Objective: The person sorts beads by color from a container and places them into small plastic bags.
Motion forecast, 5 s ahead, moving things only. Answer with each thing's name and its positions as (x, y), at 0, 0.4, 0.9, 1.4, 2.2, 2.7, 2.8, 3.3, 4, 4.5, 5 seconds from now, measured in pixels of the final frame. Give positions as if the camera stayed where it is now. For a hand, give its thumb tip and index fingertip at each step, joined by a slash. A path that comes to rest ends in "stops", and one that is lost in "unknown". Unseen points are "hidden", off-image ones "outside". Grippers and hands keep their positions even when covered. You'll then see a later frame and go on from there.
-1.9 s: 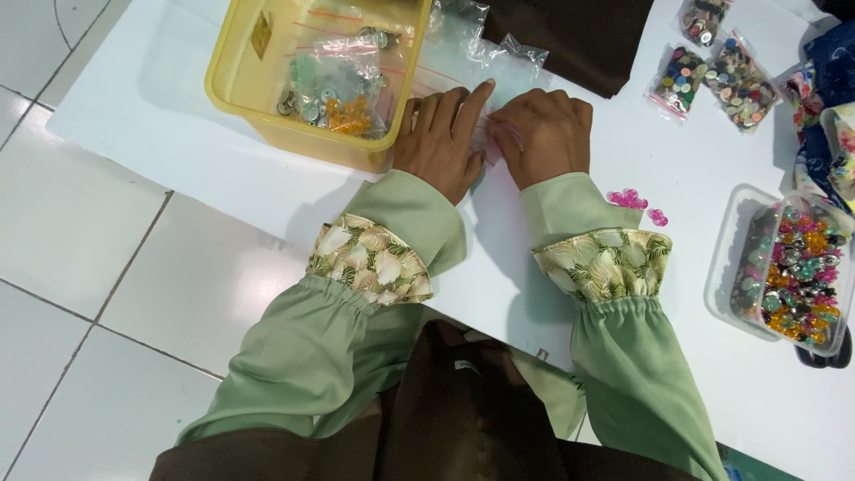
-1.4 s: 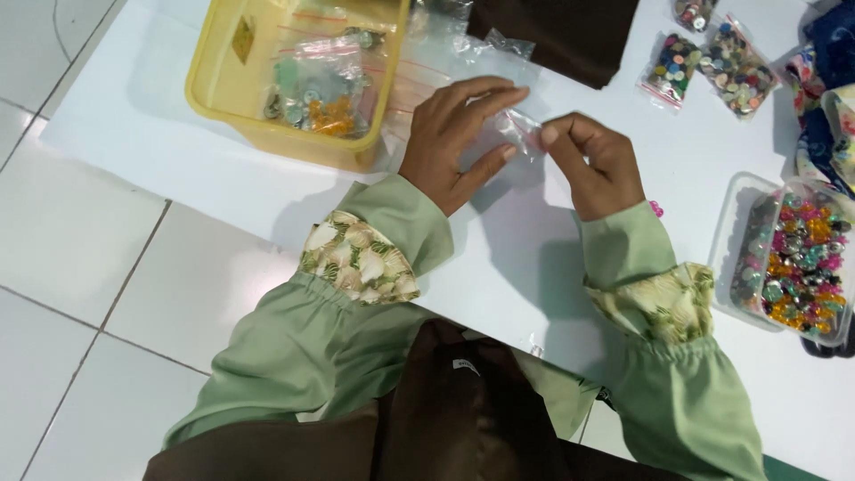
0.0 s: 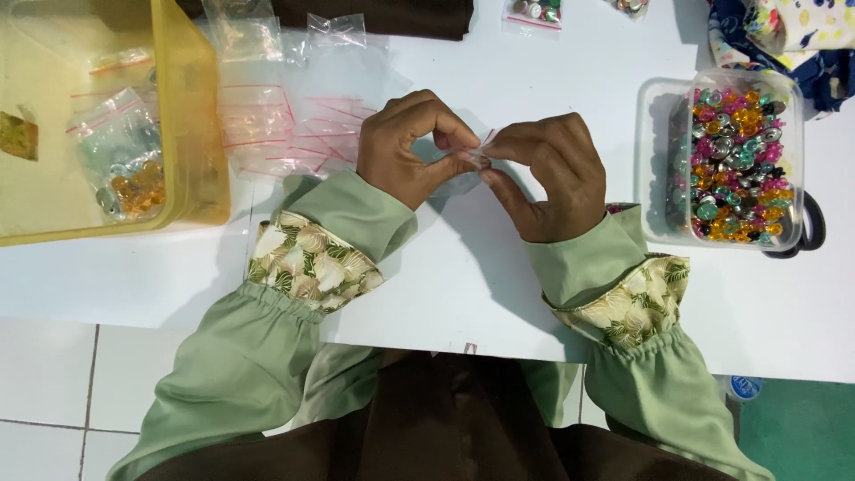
small clear zip bag: (476, 154) (485, 144) (467, 147) (465, 153) (453, 143) (454, 138) (455, 139) (459, 145) (461, 146) stops
pair of pink beads: (559, 155) (559, 155) (559, 155) (559, 155) (559, 155) (559, 155) (559, 155) (553, 145) (426, 149) stops
left hand: (488, 153)/(475, 144) (504, 176)/(490, 94) (495, 158)/(474, 127) (497, 177)/(489, 118) (488, 152)/(478, 127) (490, 157)/(474, 124) (491, 159)/(474, 125) (491, 168)/(479, 131) (493, 171)/(481, 126) (497, 170)/(484, 129) (496, 175)/(485, 134)
right hand: (481, 162)/(482, 148) (505, 159)/(502, 153) (492, 171)/(487, 155) (484, 175)/(477, 150) (466, 198)/(470, 159) (553, 181)/(557, 120) (550, 180)/(552, 128) (554, 141)/(541, 137) (531, 152)/(517, 127) (530, 146)/(518, 136) (533, 149)/(520, 139)

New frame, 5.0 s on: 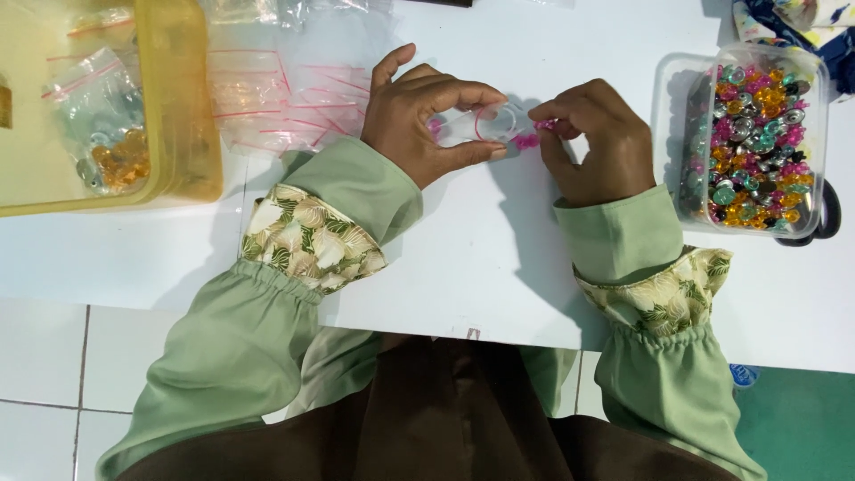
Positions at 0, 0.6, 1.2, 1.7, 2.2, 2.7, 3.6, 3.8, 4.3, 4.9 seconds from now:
small clear zip bag: (473, 126) (475, 132) (470, 125) (470, 126) (469, 128) (472, 127) (476, 132) (486, 124) (507, 114) (481, 124)
small bunch of pink beads: (545, 124) (496, 132) (436, 127) (437, 128) (436, 128) (437, 129) hidden hidden hidden hidden
small bunch of pink beads: (525, 140) (525, 140) (523, 144) (528, 143) (529, 141) (541, 127) hidden hidden hidden hidden
left hand: (507, 153)/(497, 108) (508, 159)/(500, 112) (505, 150)/(498, 104) (504, 152)/(496, 108) (504, 153)/(496, 110) (504, 154)/(496, 114) (508, 159)/(502, 108) (510, 167)/(504, 89) (509, 166)/(509, 114) (514, 164)/(509, 64)
right hand: (546, 126)/(533, 115) (526, 130)/(524, 117) (523, 149)/(521, 139) (524, 148)/(525, 137) (530, 144)/(523, 134) (541, 126)/(529, 114) (495, 151)/(501, 145) (528, 130)/(525, 123) (562, 116)/(560, 109) (526, 128)/(521, 112)

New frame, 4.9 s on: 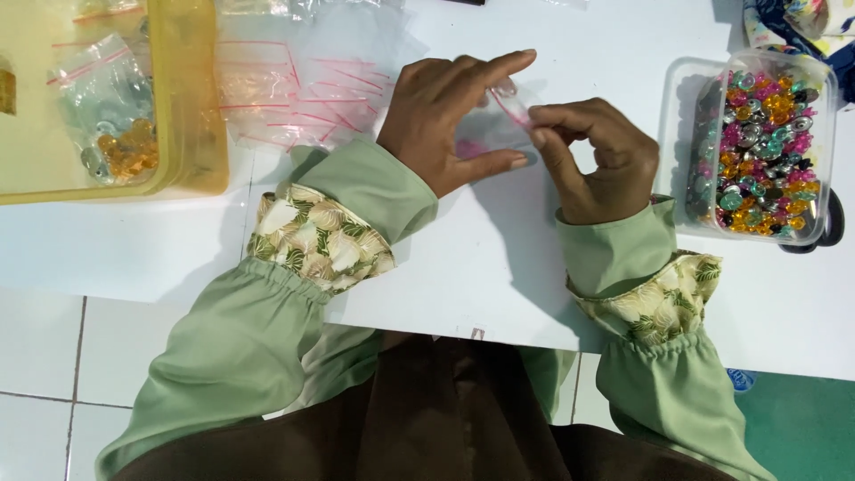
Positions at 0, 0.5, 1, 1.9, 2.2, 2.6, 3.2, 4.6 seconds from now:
small clear zip bag: (494, 123) (483, 118) (480, 116) (493, 129) (504, 141) (509, 142) (509, 143) (523, 123)
left hand: (526, 164)/(526, 63) (509, 143)/(520, 60) (508, 133)/(514, 57) (519, 153)/(534, 78) (517, 123)/(517, 129) (522, 131)/(514, 135) (522, 131)/(511, 136) (505, 98)/(493, 113)
right hand: (540, 128)/(536, 111) (561, 128)/(550, 94) (530, 133)/(517, 131) (534, 134)/(532, 132) (535, 135)/(532, 133) (538, 135)/(535, 133) (537, 136)/(535, 138) (519, 146)/(523, 136)

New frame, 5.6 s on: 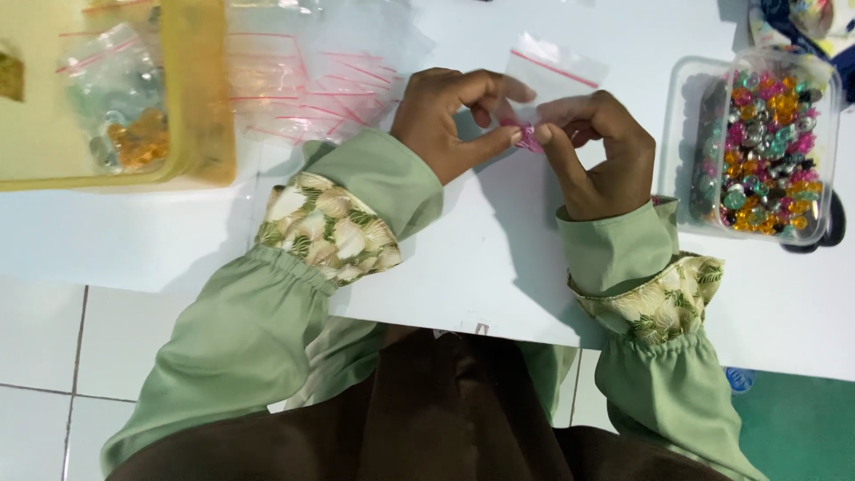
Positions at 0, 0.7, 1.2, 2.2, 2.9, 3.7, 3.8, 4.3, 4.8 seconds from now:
small clear zip bag: (545, 96) (246, 102) (116, 99) (98, 124) (98, 124) (98, 124) (98, 124) hidden hidden
left hand: (523, 132)/(527, 102) (173, 169)/(137, 103) (54, 118)/(98, 128) (445, 208)/(448, 157) (454, 213)/(458, 169) (503, 188)/(519, 139) (557, 185)/(581, 139) (753, 119)/(791, 101) (759, 137)/(785, 115)
right hand: (543, 123)/(542, 119) (279, 113)/(289, 105) (123, 143)/(107, 82) (466, 152)/(457, 134) (471, 176)/(463, 140) (758, 121)/(761, 78) (756, 118)/(759, 89) outside outside

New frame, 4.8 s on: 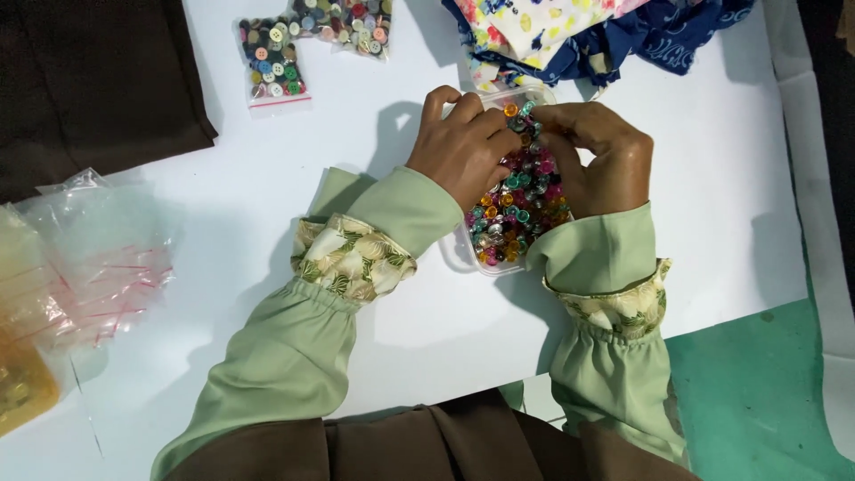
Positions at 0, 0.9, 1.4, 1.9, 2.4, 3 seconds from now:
left hand: (505, 165)/(510, 145) (317, 238)/(316, 232) (316, 243)/(316, 221) (475, 308)/(486, 276) (481, 291)/(494, 269) (482, 177)/(497, 179)
right hand: (544, 129)/(535, 111) (350, 255)/(338, 252) (340, 261)/(330, 253) (538, 251)/(511, 258) (558, 184)/(526, 176) (553, 201)/(535, 180)

